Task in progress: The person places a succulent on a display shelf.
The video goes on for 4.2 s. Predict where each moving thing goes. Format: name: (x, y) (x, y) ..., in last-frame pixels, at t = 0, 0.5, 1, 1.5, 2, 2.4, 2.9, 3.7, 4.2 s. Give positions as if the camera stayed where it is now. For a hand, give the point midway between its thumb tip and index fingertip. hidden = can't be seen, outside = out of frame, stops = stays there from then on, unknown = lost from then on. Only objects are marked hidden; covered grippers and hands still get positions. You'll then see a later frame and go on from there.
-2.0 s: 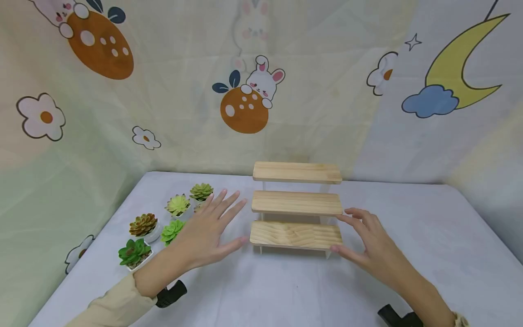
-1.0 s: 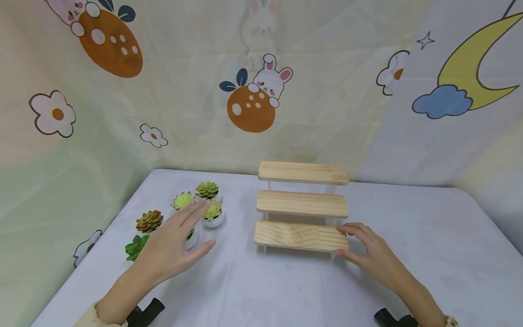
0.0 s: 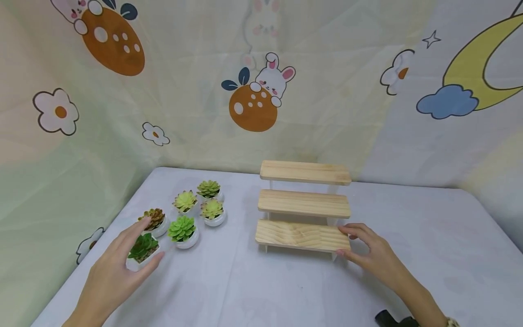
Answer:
dark green succulent in square pot: (145, 250) (145, 250) (145, 250) (145, 251) (145, 251) (143, 250) (146, 241) (215, 223) (259, 221)
left hand: (157, 237) (133, 244) (131, 248) (140, 253) (137, 257) (135, 257) (139, 246) (209, 227) (253, 224)

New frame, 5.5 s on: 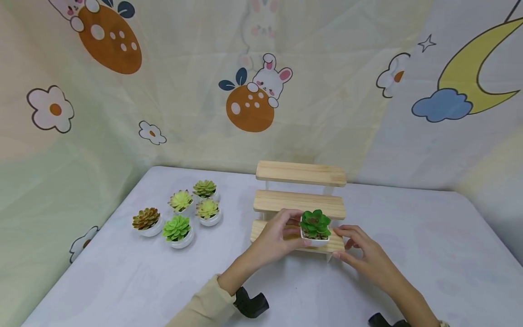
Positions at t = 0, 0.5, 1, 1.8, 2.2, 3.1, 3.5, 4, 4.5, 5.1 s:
left hand: (311, 229) (315, 232) (316, 232) (303, 226) (274, 222) (203, 218) (184, 219) (174, 222) (176, 227) (178, 232)

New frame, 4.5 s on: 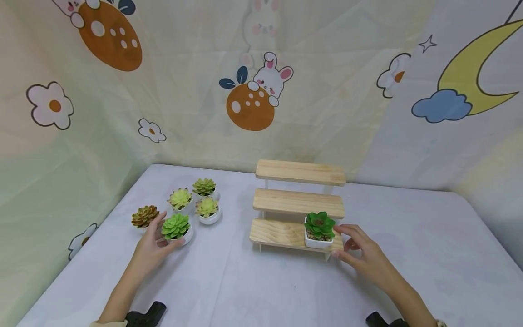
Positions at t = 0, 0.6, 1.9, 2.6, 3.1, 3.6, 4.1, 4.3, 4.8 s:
bright green succulent in round pot: (177, 229) (177, 230) (177, 228) (207, 224) (249, 225) (277, 225) (281, 225) stops
left hand: (175, 225) (177, 231) (178, 232) (209, 230) (250, 228) (276, 229) (282, 228) stops

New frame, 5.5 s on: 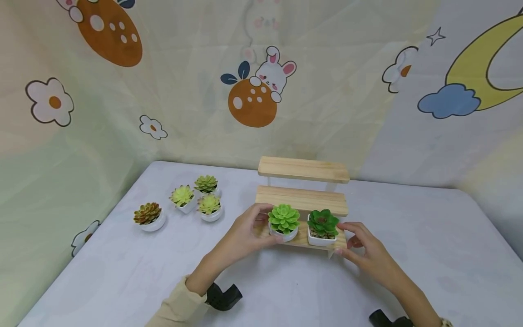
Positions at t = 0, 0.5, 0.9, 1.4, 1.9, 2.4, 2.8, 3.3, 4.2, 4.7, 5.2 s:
left hand: (280, 223) (263, 208) (236, 194) (219, 195) (214, 197) (216, 199) (219, 200) (224, 203) (221, 206) (220, 209) (219, 212)

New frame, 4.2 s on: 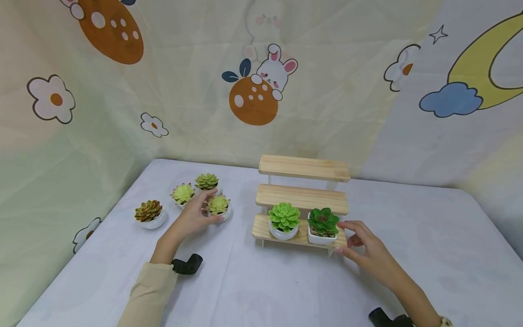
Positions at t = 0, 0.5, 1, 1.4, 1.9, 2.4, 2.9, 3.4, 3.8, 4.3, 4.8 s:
pale yellow-green succulent in round pot: (218, 208) (218, 207) (218, 208) (219, 208) (224, 201) (231, 191) (264, 184) (302, 186) (313, 189) (319, 191) (320, 190)
left hand: (221, 205) (221, 207) (220, 210) (221, 210) (226, 203) (234, 195) (267, 186) (304, 191) (316, 193) (320, 195) (317, 192)

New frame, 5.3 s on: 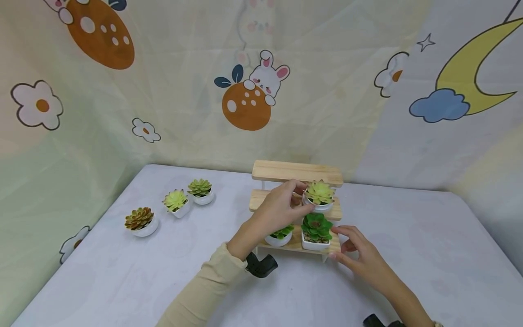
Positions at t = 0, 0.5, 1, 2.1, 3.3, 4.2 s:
left hand: (314, 198) (307, 197) (273, 193) (169, 207) (138, 218) (139, 225)

